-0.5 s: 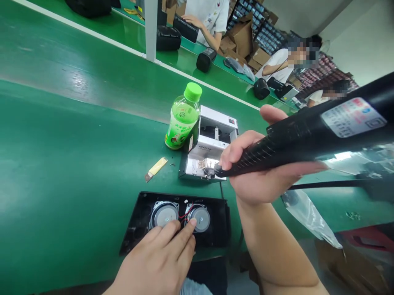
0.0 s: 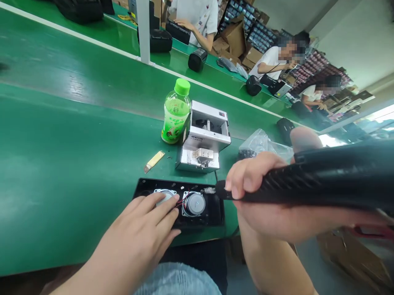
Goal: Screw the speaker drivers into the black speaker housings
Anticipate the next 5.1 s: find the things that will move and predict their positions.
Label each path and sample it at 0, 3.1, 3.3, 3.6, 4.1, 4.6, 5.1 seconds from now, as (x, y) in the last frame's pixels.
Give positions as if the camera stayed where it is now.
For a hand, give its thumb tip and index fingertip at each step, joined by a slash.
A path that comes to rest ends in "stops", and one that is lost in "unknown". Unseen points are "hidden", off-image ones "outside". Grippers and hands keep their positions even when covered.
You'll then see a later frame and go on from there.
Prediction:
black electric screwdriver: (314, 180) (347, 198) (333, 216) (238, 222) (237, 219) (236, 217) (239, 211)
black speaker housing with two fitted drivers: (180, 205) hidden (191, 209) (171, 210) (172, 208) stops

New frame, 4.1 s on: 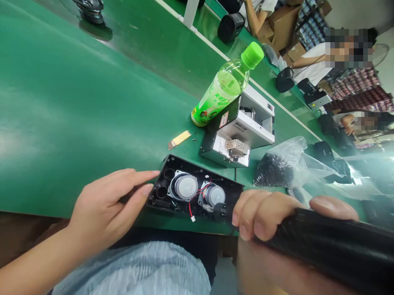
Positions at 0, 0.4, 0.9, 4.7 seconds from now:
black electric screwdriver: (328, 240) (320, 235) (343, 232) outside
left hand: (149, 185)/(161, 177) (151, 184)/(161, 176) (155, 190)/(163, 177) (197, 192)/(194, 205)

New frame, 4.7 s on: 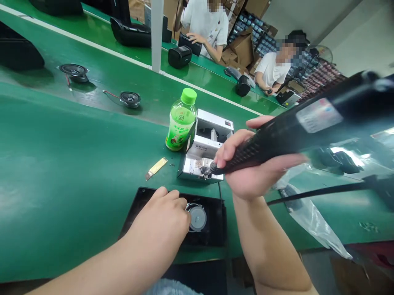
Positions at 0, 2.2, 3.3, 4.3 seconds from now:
black electric screwdriver: (295, 129) (201, 289) (280, 130) hidden
left hand: (178, 218)/(175, 234) (155, 243)/(157, 197) (161, 216)/(169, 212) (165, 215)/(171, 212)
right hand: (334, 139)/(254, 122) (192, 264)/(179, 271) (315, 133)/(254, 110) unknown

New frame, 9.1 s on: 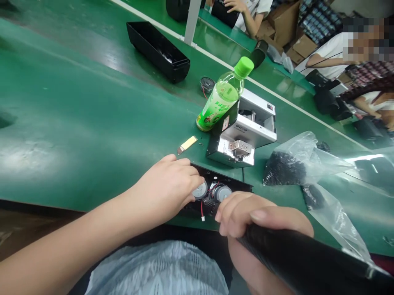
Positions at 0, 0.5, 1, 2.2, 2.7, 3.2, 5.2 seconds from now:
black electric screwdriver: (302, 258) (330, 191) (357, 128) hidden (280, 146) hidden (292, 228)
black speaker housing with two fitted drivers: (208, 195) (213, 196) (216, 195) (214, 196) (214, 192) (215, 191) (206, 191)
left hand: (193, 194)/(198, 190) (196, 191)/(208, 185) (198, 214)/(187, 156) (203, 217)/(195, 155) (203, 211)/(197, 156) (193, 204)/(190, 155) (202, 217)/(197, 157)

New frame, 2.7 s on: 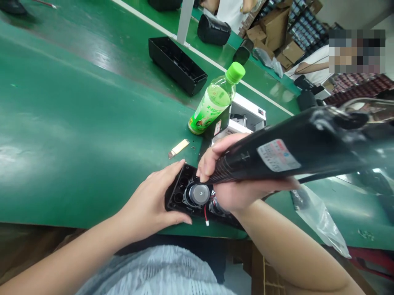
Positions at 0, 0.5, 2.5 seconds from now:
black electric screwdriver: (271, 153) hidden (282, 239)
black speaker housing with two fitted drivers: (206, 198) (208, 198) (198, 197)
left hand: (194, 220)/(189, 162) (185, 211)/(181, 161) (193, 226)/(188, 163)

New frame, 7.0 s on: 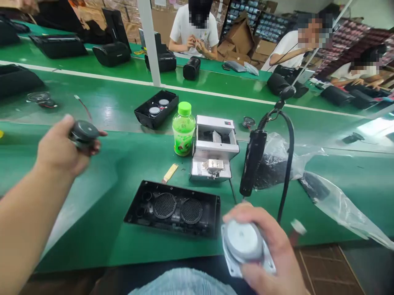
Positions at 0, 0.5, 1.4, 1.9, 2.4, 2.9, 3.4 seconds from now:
silver speaker driver with red wire: (246, 246) (230, 206) (215, 220) (200, 217) stops
silver speaker driver with red wire: (84, 136) (112, 213) hidden hidden (158, 227) (170, 218) (172, 216)
left hand: (77, 116)/(98, 125) (88, 193)/(117, 186) unknown
right hand: (241, 263)/(240, 225) (234, 198)/(224, 189) (210, 234)/(206, 212) (205, 228)/(194, 213) (204, 231)/(196, 216) (208, 224)/(195, 211) (206, 223)/(195, 211)

